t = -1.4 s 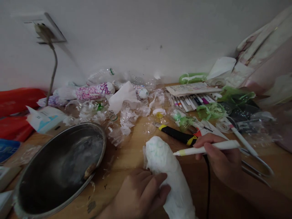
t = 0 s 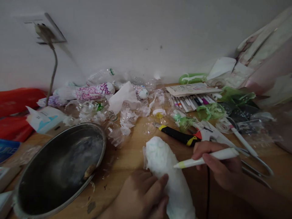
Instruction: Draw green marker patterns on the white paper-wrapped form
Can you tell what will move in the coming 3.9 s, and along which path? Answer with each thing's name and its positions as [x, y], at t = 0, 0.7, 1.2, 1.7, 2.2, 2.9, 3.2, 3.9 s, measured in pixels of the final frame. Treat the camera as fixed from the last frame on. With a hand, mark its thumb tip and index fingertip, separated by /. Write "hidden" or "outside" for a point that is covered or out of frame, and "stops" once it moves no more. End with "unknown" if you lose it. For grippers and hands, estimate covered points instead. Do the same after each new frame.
white paper-wrapped form: [170, 175] [168, 175] [167, 176] [163, 177] [159, 179] stops
white marker with light green tip: [207, 159] [199, 162] [206, 152] [205, 159] [191, 172] [193, 162] [194, 168] [193, 151]
left hand: [166, 192]/[170, 179] [168, 200]/[171, 185] [168, 199]/[169, 186] unknown
right hand: [198, 152]/[193, 161] [192, 153]/[186, 163] [199, 145]/[194, 153] [200, 152]/[192, 160] [186, 170]/[181, 175] [189, 155]/[183, 162] [189, 164]/[182, 165] [191, 146]/[184, 153]

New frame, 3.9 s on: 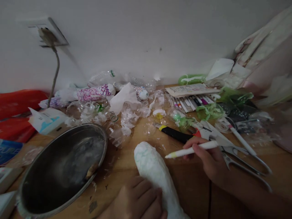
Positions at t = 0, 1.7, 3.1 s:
white paper-wrapped form: [159, 178] [158, 168] [160, 170]
white marker with light green tip: [193, 150] [192, 170] [199, 188]
left hand: [164, 203]/[164, 197] [163, 189]/[167, 179] [171, 201]/[172, 207]
right hand: [190, 145]/[183, 152] [190, 175]/[183, 167] [201, 189]/[193, 183]

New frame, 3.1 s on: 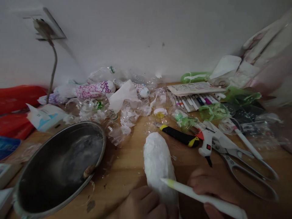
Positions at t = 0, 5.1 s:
white marker with light green tip: [203, 197] [200, 208]
left hand: [172, 207]/[172, 212] [161, 172]/[162, 160]
right hand: [204, 198]/[196, 191] [203, 213]/[194, 207]

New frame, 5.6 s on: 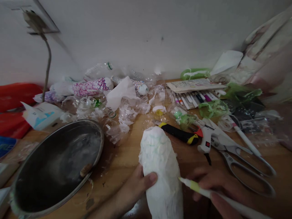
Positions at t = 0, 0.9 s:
white marker with light green tip: [221, 199] [226, 189]
right hand: [212, 194]/[202, 193] [206, 179]/[198, 179]

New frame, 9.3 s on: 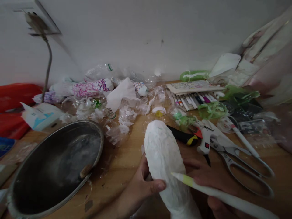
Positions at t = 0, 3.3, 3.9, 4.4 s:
white marker with light green tip: hidden [231, 187] [223, 201] [229, 201]

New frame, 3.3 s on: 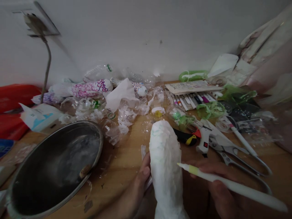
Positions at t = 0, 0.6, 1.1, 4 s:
white marker with light green tip: [228, 184] [220, 198] [227, 198] [229, 187]
right hand: [215, 182]/[201, 171] [213, 215]/[194, 188] [204, 190]/[191, 191] [216, 185]/[201, 177]

